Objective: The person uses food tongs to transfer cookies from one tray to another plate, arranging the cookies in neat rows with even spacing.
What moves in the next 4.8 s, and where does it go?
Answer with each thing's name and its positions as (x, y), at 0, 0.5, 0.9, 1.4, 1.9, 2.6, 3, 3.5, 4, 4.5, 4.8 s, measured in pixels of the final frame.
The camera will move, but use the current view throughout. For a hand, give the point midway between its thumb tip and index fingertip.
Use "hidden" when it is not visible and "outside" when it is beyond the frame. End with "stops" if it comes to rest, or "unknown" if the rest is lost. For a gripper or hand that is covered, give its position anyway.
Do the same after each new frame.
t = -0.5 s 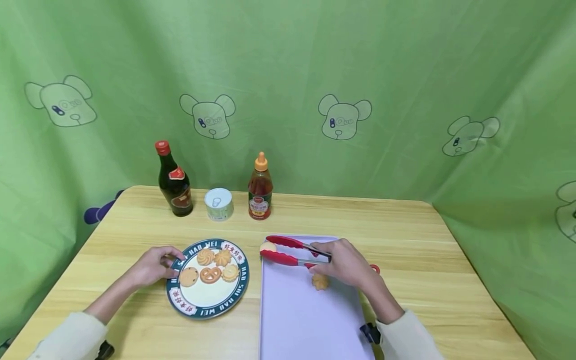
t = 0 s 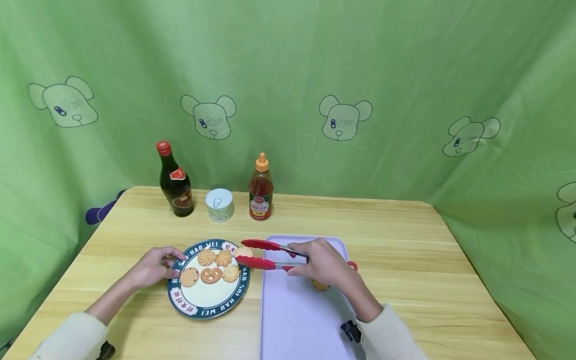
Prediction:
red and steel food tongs: (288, 258) (258, 268) (242, 281) (237, 289) (246, 286) (307, 277) (334, 275) (357, 282) (364, 287) (363, 284) (356, 279)
plain pale round cookie: (244, 253) (216, 269) (200, 285) (197, 294) stops
golden flower-shaped cookie: (320, 284) (320, 284) (320, 284) (320, 284) (320, 284) (320, 284) (320, 284) (320, 284) (321, 280) (319, 275) (313, 272)
right hand: (302, 259) (276, 268) (260, 279) (255, 288) (265, 285) (322, 276) (350, 275) (372, 282) (379, 288) (378, 284) (370, 280)

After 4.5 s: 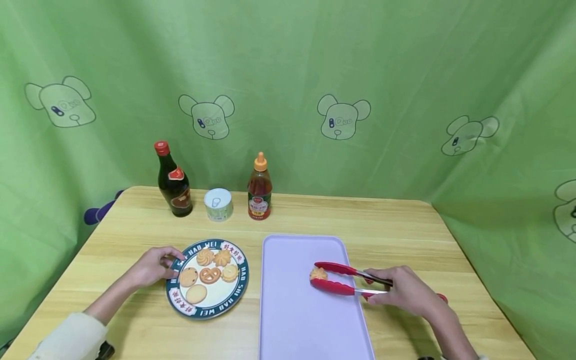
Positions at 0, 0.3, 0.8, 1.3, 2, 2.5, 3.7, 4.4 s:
red and steel food tongs: (362, 283) (355, 279) (330, 266) (292, 265) (263, 279) (258, 283) (336, 261) (375, 259)
golden flower-shaped cookie: (318, 275) (312, 272) (288, 261) (252, 266) (224, 282) (219, 289) stops
right hand: (377, 284) (369, 279) (347, 266) (311, 265) (282, 278) (276, 282) (347, 261) (385, 254)

